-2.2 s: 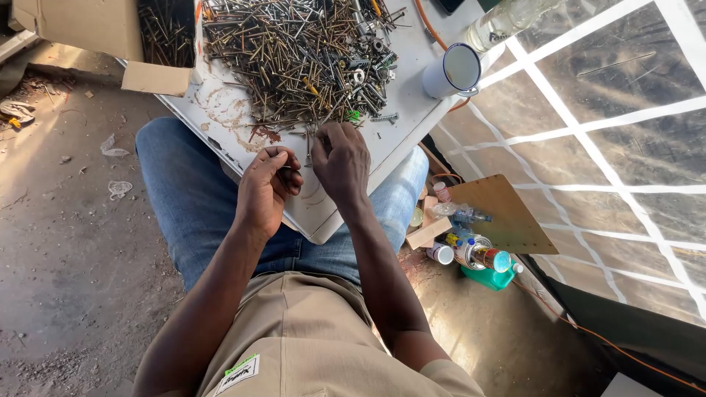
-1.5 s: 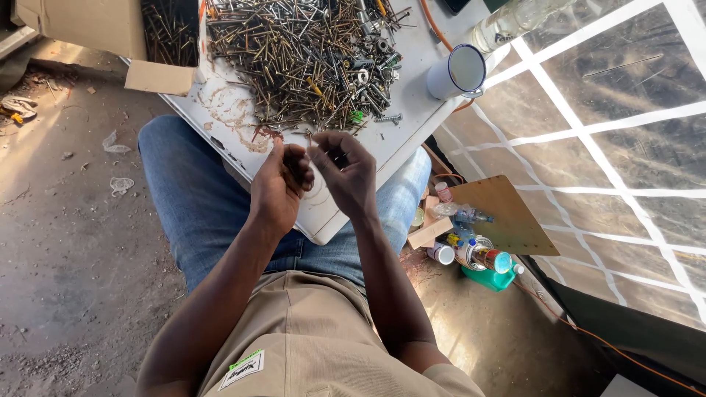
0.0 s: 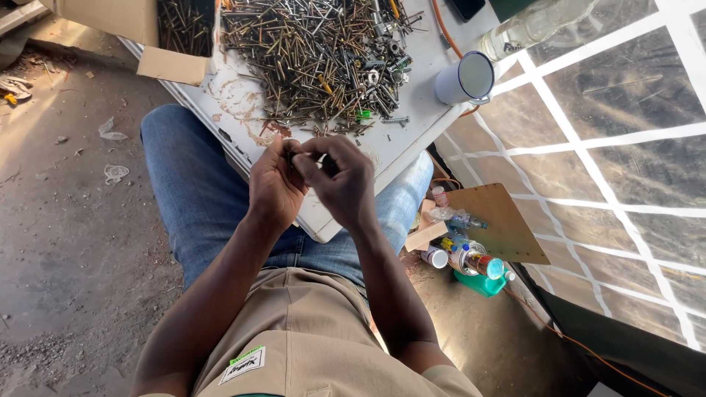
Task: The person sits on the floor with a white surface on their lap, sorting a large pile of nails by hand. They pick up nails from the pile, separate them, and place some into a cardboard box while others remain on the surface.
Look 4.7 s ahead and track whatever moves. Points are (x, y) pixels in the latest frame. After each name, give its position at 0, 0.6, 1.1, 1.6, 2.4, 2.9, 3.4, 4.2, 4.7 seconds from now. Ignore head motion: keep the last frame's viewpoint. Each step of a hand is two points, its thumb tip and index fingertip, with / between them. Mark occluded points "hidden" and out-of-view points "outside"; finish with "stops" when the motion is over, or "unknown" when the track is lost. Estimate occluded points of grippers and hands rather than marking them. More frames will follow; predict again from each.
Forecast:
bunch of rusty nails: (292, 168) (281, 173) (290, 172) (283, 175) (287, 166) (286, 167) (273, 171) stops
left hand: (276, 137)/(297, 148) (269, 136)/(289, 155) (280, 134)/(300, 158) (276, 136)/(289, 164) (273, 133)/(296, 153) (275, 135)/(297, 153) (266, 147)/(281, 154) (261, 146)/(278, 144) (254, 141)/(288, 140)
right hand: (300, 157)/(302, 147) (320, 152)/(326, 155) (296, 146)/(296, 136) (305, 127)/(305, 120) (290, 151)/(294, 147) (302, 162)/(292, 156) (329, 162)/(325, 157) (298, 190)/(302, 190) (284, 181)/(294, 178)

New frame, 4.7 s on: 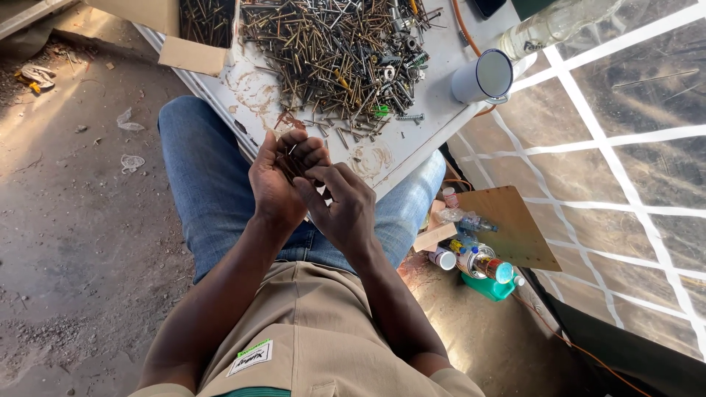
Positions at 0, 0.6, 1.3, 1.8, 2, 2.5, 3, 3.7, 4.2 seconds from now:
bunch of rusty nails: (290, 164) (290, 167) (285, 167) (274, 167) (269, 167) (310, 179) (297, 168) stops
left hand: (269, 135)/(302, 135) (277, 138)/(303, 138) (282, 151)/(299, 141) (234, 125)/(256, 162) (249, 128)/(268, 162) (303, 133)/(315, 161) (290, 135)/(305, 154) stops
right hand: (298, 175)/(307, 172) (305, 170)/(306, 171) (292, 174)/(299, 174) (332, 158)/(341, 156) (332, 156)/(337, 159) (308, 162)/(307, 152) (317, 124)/(317, 119) (377, 98)/(381, 105) (366, 98)/(366, 100)

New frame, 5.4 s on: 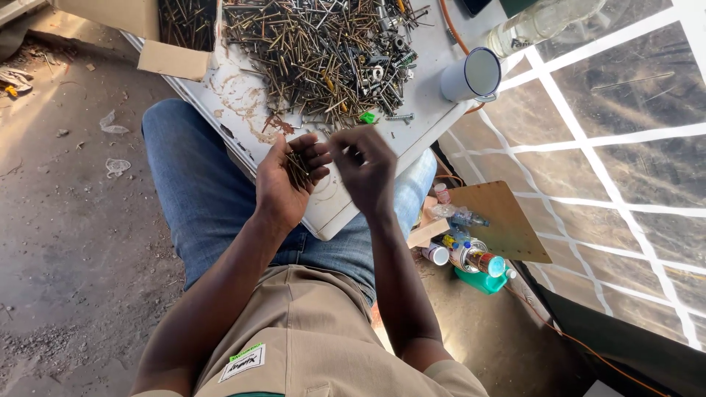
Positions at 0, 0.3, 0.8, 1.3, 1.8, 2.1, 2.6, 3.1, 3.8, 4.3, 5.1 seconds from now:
left hand: (279, 136)/(311, 140) (282, 138)/(303, 154) (281, 134)/(300, 157) (279, 132)/(305, 147) (276, 136)/(304, 148) (273, 135)/(300, 152) (274, 136)/(300, 153) (275, 135)/(301, 152) (272, 134)/(303, 144) (265, 136)/(295, 150) (267, 135)/(296, 152)
right hand: (329, 140)/(330, 140) (346, 127)/(352, 127) (326, 127)/(337, 127) (332, 135)/(332, 135) (313, 141)/(312, 141) (332, 148)/(341, 144) (327, 148)/(334, 152) (327, 144)/(334, 147) (316, 144)/(319, 143) (321, 145)/(319, 133) (302, 122)/(292, 119)

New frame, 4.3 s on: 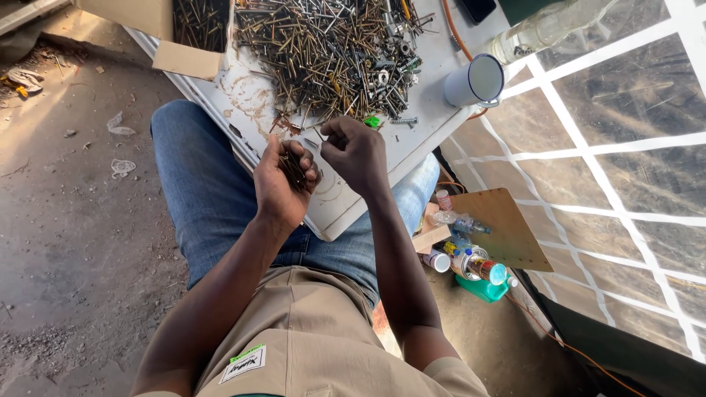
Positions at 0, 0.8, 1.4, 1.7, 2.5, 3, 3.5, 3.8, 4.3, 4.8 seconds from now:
left hand: (271, 136)/(300, 150) (273, 135)/(301, 152) (268, 136)/(296, 154) (268, 135)/(296, 153) (273, 134)/(299, 151) (274, 134)/(304, 148) (280, 133)/(304, 148) (290, 137)/(303, 155) stops
right hand: (325, 146)/(324, 135) (307, 122)/(298, 119) (298, 107)/(261, 91) (296, 110)/(282, 112) (336, 109)/(342, 92) (309, 156)/(308, 140) (300, 132)/(302, 109) (318, 120)/(321, 105) (329, 130)/(328, 113) (322, 124)/(320, 108)

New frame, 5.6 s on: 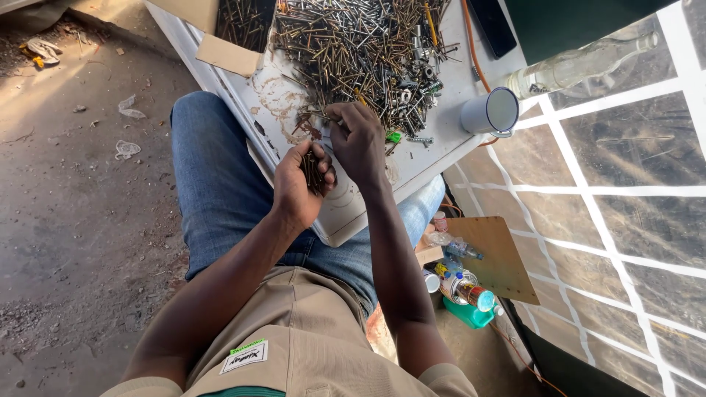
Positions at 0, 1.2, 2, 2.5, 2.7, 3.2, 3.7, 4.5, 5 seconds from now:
right hand: (334, 122)/(329, 112) (317, 125)/(318, 111) (325, 127)/(322, 120) (296, 105)/(297, 92) (295, 117)/(293, 103) (306, 117)/(297, 104) (279, 123)/(278, 93) (305, 101)/(298, 92) (318, 117)/(322, 112)

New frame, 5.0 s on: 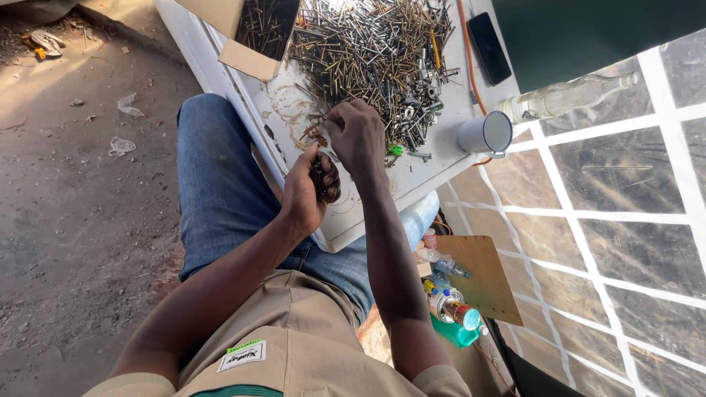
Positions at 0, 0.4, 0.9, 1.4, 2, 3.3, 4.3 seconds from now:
left hand: (314, 146)/(328, 170) (311, 145)/(327, 167) (307, 145)/(326, 162) (310, 147)/(328, 165) (301, 141)/(330, 157) outside/(260, 26) (370, 91)/(365, 59)
right hand: (327, 126)/(332, 121) (343, 127)/(340, 118) (341, 133)/(343, 130) (336, 135)/(344, 128) (337, 172)/(345, 166) (388, 165)/(387, 169) (393, 164)/(391, 169)

